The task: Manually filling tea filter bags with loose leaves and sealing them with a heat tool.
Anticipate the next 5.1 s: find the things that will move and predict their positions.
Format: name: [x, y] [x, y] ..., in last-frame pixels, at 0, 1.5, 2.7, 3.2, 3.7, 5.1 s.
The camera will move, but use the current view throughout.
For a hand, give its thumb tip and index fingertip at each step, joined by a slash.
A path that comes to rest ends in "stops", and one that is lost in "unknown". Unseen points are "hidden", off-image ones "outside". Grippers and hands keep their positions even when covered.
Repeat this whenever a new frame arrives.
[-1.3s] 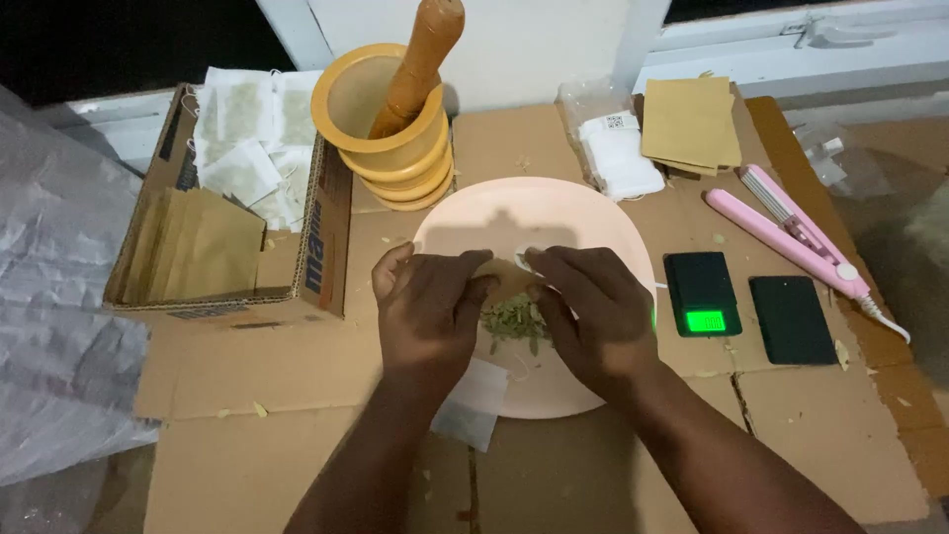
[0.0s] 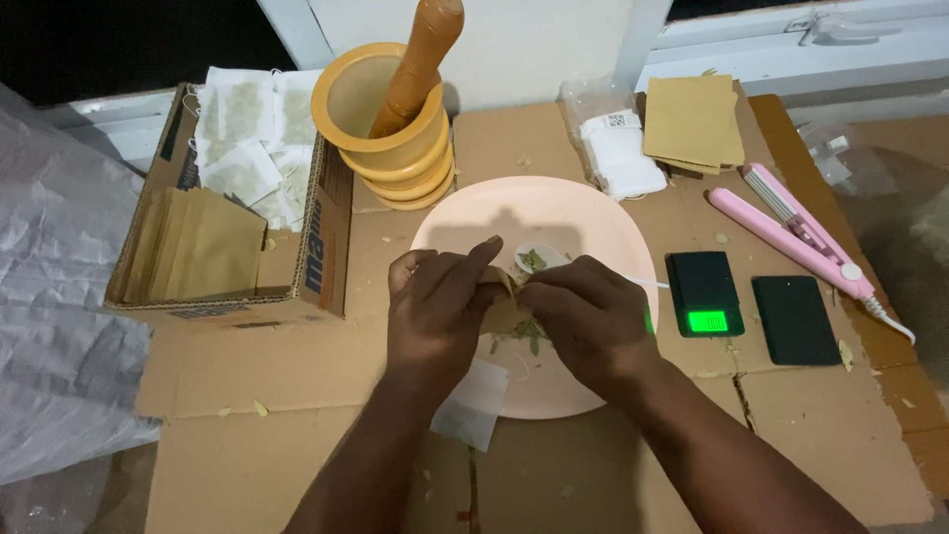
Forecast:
brown paper sachet: [503, 301] [517, 290] [493, 303] [450, 280] [433, 274] [464, 279]
white tea filter bag: [472, 405] [472, 405] [472, 405] [472, 405] [455, 418] [550, 283]
left hand: [505, 290]/[495, 245] [463, 269]/[471, 263] [495, 315]/[498, 249] [442, 317]/[447, 223] [435, 304]/[427, 223] [456, 318]/[456, 227]
right hand: [536, 289]/[521, 304] [543, 301]/[532, 303] [526, 291]/[529, 312] [541, 298]/[536, 286] [465, 414]/[462, 357] [564, 262]/[561, 257]

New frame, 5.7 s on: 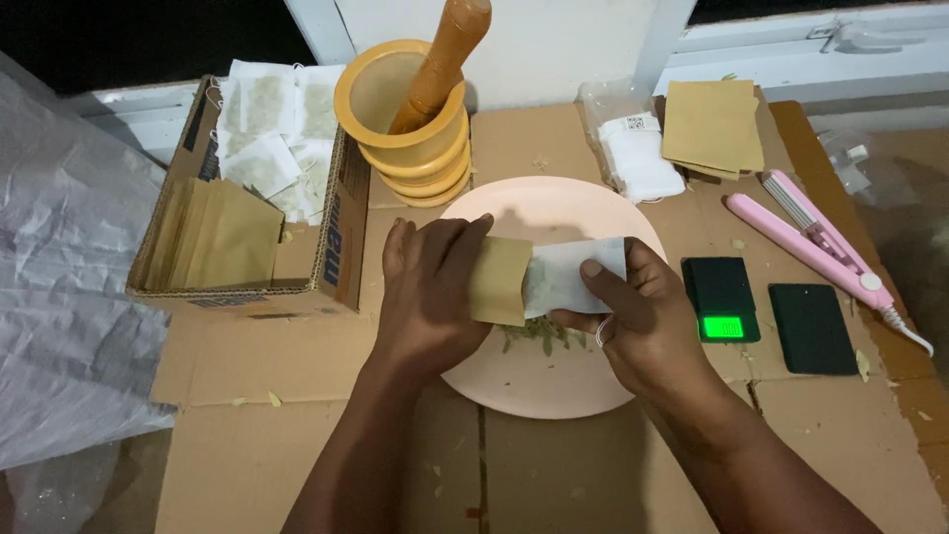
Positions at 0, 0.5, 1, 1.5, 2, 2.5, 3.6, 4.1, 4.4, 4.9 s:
brown paper sachet: [492, 280] [492, 278] [511, 288] [518, 292] [526, 299] [549, 314] [528, 341] [522, 290] [515, 274] [508, 275]
white tea filter bag: [574, 277] [572, 279] [572, 289] [571, 294] [572, 299] hidden hidden hidden hidden hidden
left hand: [483, 302]/[487, 222] [478, 300]/[484, 218] [493, 300]/[511, 226] [514, 313]/[514, 235] [524, 311]/[526, 241] [544, 322]/[556, 255] [534, 368]/[563, 294] [488, 305]/[472, 209] [431, 253]/[459, 211] [491, 265]/[464, 192]
right hand: [585, 259]/[580, 247] [581, 263]/[578, 254] [554, 292]/[565, 283] [562, 296]/[568, 281] [562, 299]/[575, 281] [569, 313]/[560, 283] [528, 345]/[553, 348] [589, 284]/[590, 319] [585, 282]/[565, 305] [535, 303]/[540, 296]

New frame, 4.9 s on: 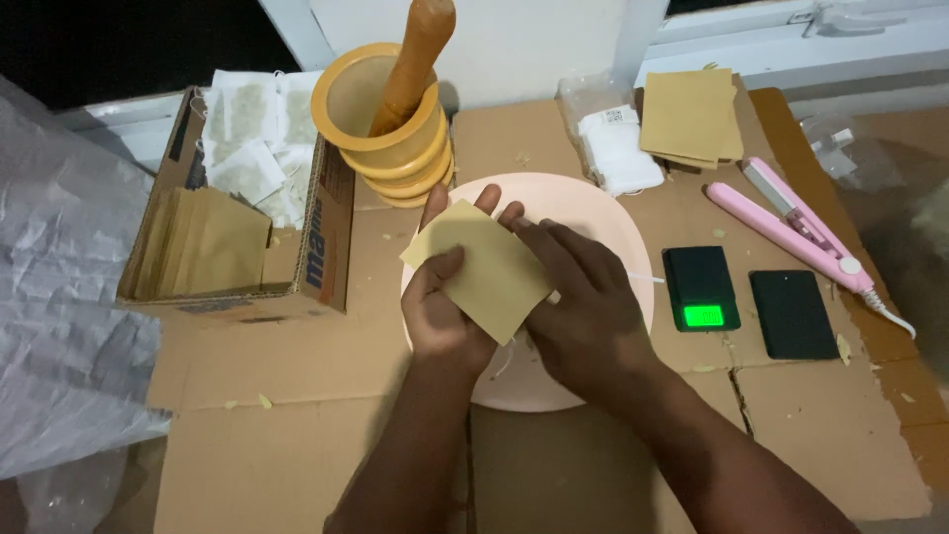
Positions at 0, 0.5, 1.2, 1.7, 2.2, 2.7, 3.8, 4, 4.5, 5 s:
brown paper sachet: [482, 271] [484, 276] [484, 272] [483, 275] [492, 276] [488, 275] [473, 269] [457, 265] [464, 265] [477, 271]
left hand: [464, 262]/[438, 191] [428, 244]/[442, 197] [463, 255]/[431, 197] [424, 244]/[436, 197] [419, 242]/[446, 199] [414, 243]/[449, 201] [391, 236]/[442, 205] [375, 237]/[421, 202] [381, 247]/[423, 198] [395, 250]/[440, 204]
right hand: [509, 298]/[512, 291] [525, 308]/[525, 259] [532, 318]/[507, 257] [527, 319]/[511, 260] [521, 317]/[515, 257] [520, 327]/[507, 266] [543, 294]/[528, 299] [544, 307]/[537, 289] [522, 312]/[525, 299] [529, 284]/[525, 292]

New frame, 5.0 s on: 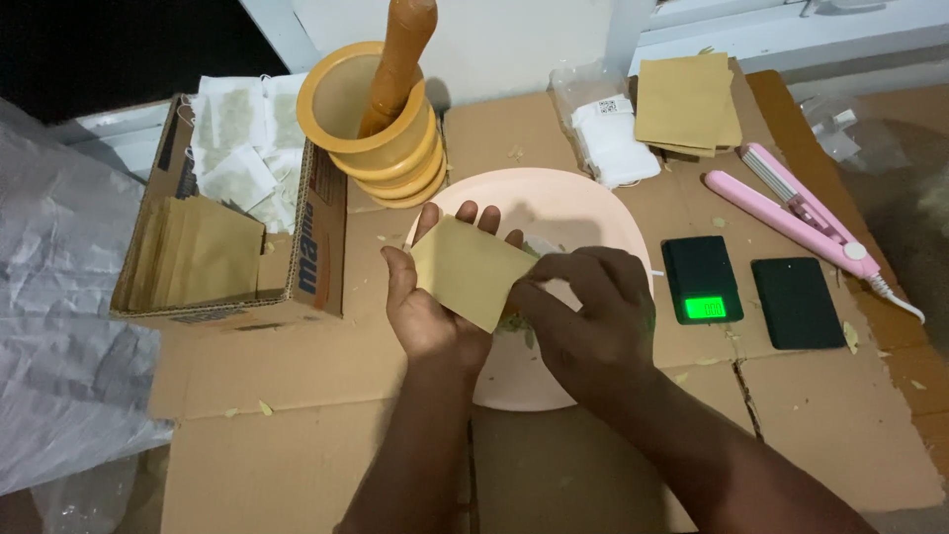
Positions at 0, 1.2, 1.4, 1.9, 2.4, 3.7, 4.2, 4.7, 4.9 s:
brown paper sachet: [470, 271] [465, 269] [460, 267] [477, 273] [463, 268] [533, 289] stops
left hand: [385, 253]/[431, 204] [383, 256]/[427, 206] [376, 254]/[419, 205] [393, 254]/[438, 206] [380, 253]/[425, 205] [527, 277]/[523, 255] [510, 250]/[519, 252] [497, 256]/[506, 260] [511, 252]/[517, 257]
right hand: [521, 283]/[517, 292] [518, 281]/[504, 289] [529, 285]/[504, 285] [517, 279]/[521, 290] [541, 278]/[506, 280] [561, 265]/[573, 220] [536, 262]/[538, 241] [561, 251]/[552, 269] [572, 251]/[562, 270]

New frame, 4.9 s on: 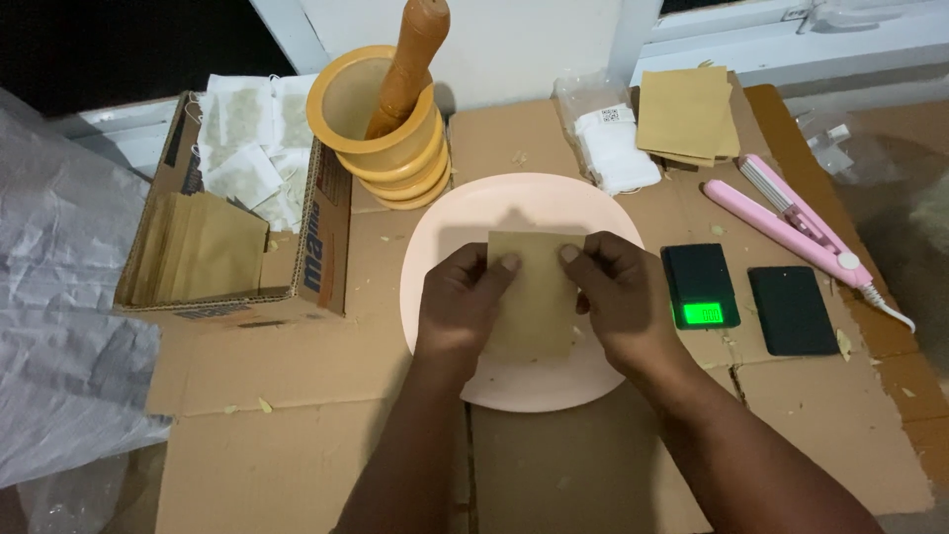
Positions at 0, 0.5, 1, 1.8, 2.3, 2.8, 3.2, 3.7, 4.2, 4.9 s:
brown paper sachet: [534, 294] [522, 278] [510, 275] [510, 278] [512, 277] [513, 278] [505, 272] [515, 294] [523, 295] [528, 296]
pink heat sealing iron: [792, 227] [792, 227] [782, 214] [783, 213] [797, 217] [809, 215] [724, 195] [583, 258] [570, 264] [575, 259]
left hand: [514, 252]/[520, 257] [507, 260]/[509, 261] [493, 257]/[503, 252] [496, 257]/[506, 256] [502, 256]/[510, 244] [504, 259]/[511, 253] [493, 254]/[501, 251] [506, 270]/[475, 294] [509, 274]/[487, 296] [517, 271]/[502, 292]
right hand: [574, 253]/[564, 271] [688, 187]/[681, 179] [757, 239]/[778, 210] [761, 243]/[788, 229] [767, 241]/[788, 238] [777, 234]/[790, 219] [709, 229]/[712, 176] [594, 286]/[585, 236] [580, 290]/[573, 245] [586, 290]/[580, 242]

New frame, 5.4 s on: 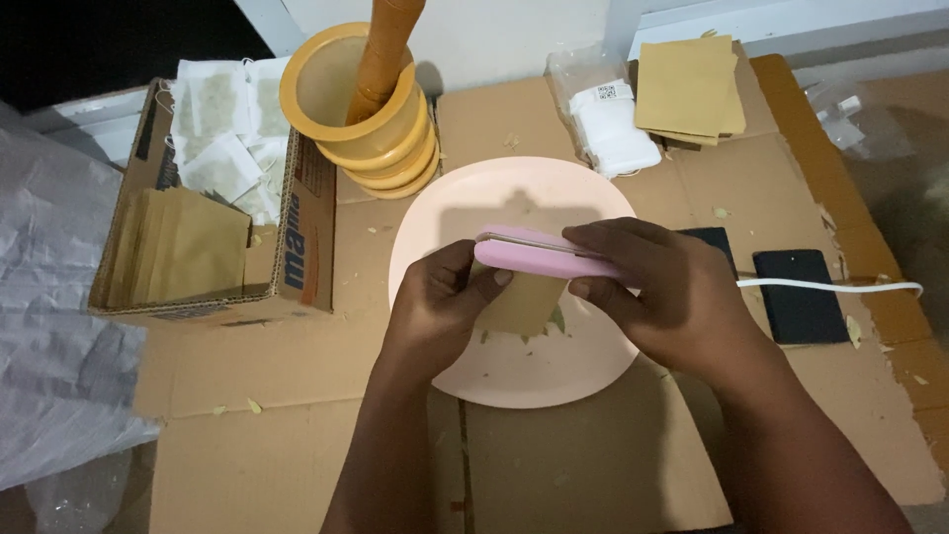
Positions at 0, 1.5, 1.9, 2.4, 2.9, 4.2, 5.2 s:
left hand: [506, 268]/[514, 271] [509, 275]/[505, 231] [507, 275]/[501, 244] [516, 278]/[513, 250] [521, 274]/[516, 245] [533, 285]/[546, 260] [531, 287]/[541, 270]
right hand: [578, 282]/[572, 235] [582, 283]/[578, 237] [576, 295]/[570, 248] [564, 296]/[565, 252] [566, 289]/[570, 260] [571, 279]/[579, 250] [572, 282]/[582, 248]

